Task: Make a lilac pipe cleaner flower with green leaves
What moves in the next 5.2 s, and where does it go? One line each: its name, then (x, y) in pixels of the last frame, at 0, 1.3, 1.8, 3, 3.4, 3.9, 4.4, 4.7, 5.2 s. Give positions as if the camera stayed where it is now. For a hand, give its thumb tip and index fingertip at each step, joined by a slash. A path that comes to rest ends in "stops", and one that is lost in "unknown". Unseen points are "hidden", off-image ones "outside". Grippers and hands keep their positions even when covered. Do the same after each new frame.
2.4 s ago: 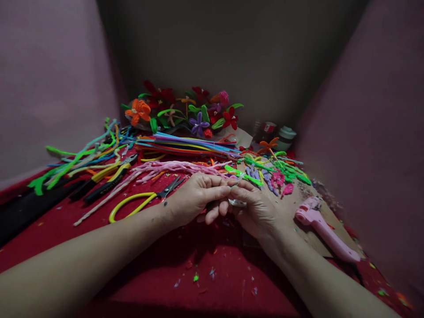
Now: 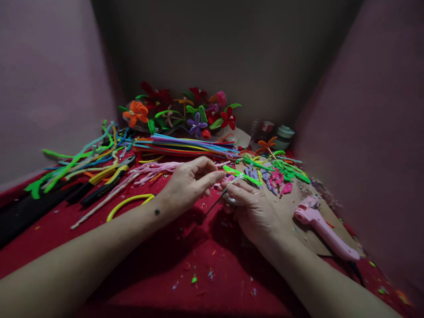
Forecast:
thin wire stem with pale stamens: (221, 196) (223, 194) (226, 189) (228, 187) (223, 188) stops
left hand: (228, 177)/(222, 182) (229, 182)/(226, 179) (225, 191)/(227, 200) (232, 190)/(225, 200) (215, 194)/(218, 199) (226, 186)/(223, 198) (228, 189)/(227, 197) (232, 189)/(226, 201) (218, 191)/(221, 198)
right hand: (226, 188)/(225, 191) (230, 186)/(229, 187) (231, 185)/(231, 186) (233, 186)/(232, 182) (227, 186)/(229, 185) (229, 184)/(226, 184) (229, 187)/(228, 181) (230, 185)/(232, 187) (227, 185)/(228, 185)

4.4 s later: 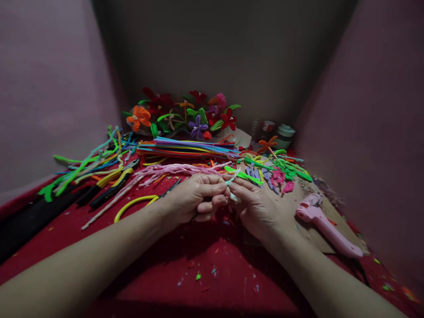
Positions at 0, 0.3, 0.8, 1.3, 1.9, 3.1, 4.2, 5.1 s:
thin wire stem with pale stamens: (225, 185) (227, 185) (226, 185) (225, 185) (227, 184) (222, 178) (220, 174) (219, 175)
left hand: (229, 188)/(228, 196) (232, 188)/(227, 200) (220, 191)/(222, 197) (226, 189)/(225, 198) (232, 186)/(227, 196) (228, 179)/(219, 190) (224, 188)/(226, 188) (220, 182)/(222, 188)
right hand: (230, 187)/(229, 181) (231, 185)/(233, 186) (228, 185)/(229, 185) (230, 185)/(227, 185) (232, 185)/(229, 188) (229, 178)/(227, 187) (226, 174)/(224, 181) (224, 175)/(222, 181)

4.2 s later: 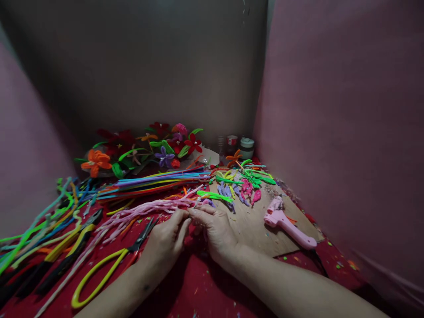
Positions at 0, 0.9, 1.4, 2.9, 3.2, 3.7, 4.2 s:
thin wire stem with pale stamens: (186, 210) (184, 214) (184, 215) (187, 215) (189, 217) (186, 218) (185, 219)
left hand: (193, 224)/(195, 223) (187, 220)/(191, 224) (189, 217)/(187, 228) (184, 228)/(191, 223) (184, 229)/(190, 227) (178, 232)/(185, 233) (189, 219)/(187, 231)
right hand: (191, 210)/(192, 216) (187, 214)/(187, 221) (188, 214)/(185, 219) (188, 217)/(190, 219) (186, 218)/(189, 223) (186, 219)/(187, 228) (187, 217)/(186, 225)

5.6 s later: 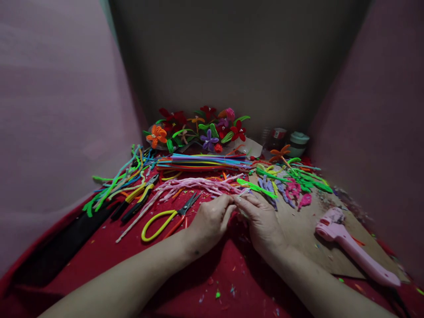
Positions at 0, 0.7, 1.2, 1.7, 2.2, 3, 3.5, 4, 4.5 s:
left hand: (233, 207)/(237, 209) (236, 198)/(234, 207) (237, 198)/(234, 208) (229, 202)/(234, 205) (233, 197)/(234, 201) (235, 197)/(233, 207) (235, 200)/(234, 206) (230, 201)/(234, 196) (232, 202)/(238, 201)
right hand: (236, 197)/(235, 205) (237, 199)/(237, 211) (236, 198)/(237, 202) (238, 195)/(238, 207) (237, 196)/(234, 207) (233, 199)/(229, 192) (236, 197)/(235, 200) (236, 197)/(236, 197) (236, 196)/(234, 194)

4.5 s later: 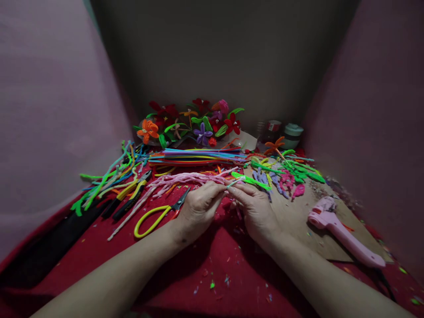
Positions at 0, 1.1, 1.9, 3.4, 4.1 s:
left hand: (225, 195)/(231, 193) (235, 198)/(231, 206) (228, 191)/(226, 199) (227, 195)/(230, 206) (229, 194)/(228, 203)
right hand: (229, 189)/(227, 187) (231, 188)/(234, 195) (230, 189)/(227, 190) (231, 194)/(227, 189) (229, 188)/(231, 193)

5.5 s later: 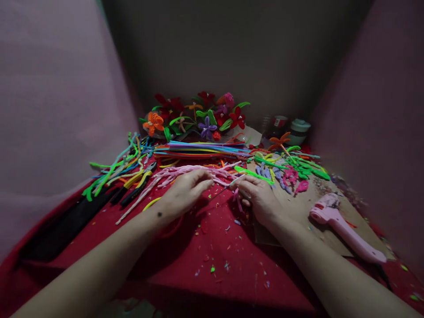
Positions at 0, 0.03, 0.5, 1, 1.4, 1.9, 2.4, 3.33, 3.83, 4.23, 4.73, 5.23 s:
scissors with yellow and red handles: (166, 222) (166, 222) (169, 209) (167, 227) (205, 228) (212, 211) (207, 208) (186, 202) (173, 198) stops
thin wire stem with pale stamens: (223, 190) (222, 191) (221, 193) (221, 193) (222, 192) (224, 189) (225, 190) (222, 206) (223, 201) (226, 198) (229, 197) (225, 204)
left hand: (216, 184)/(214, 186) (210, 184)/(209, 187) (171, 213)/(167, 209) (178, 237)/(182, 218) (213, 239)/(216, 244) (217, 225)/(213, 227) (217, 222)/(204, 231) unknown

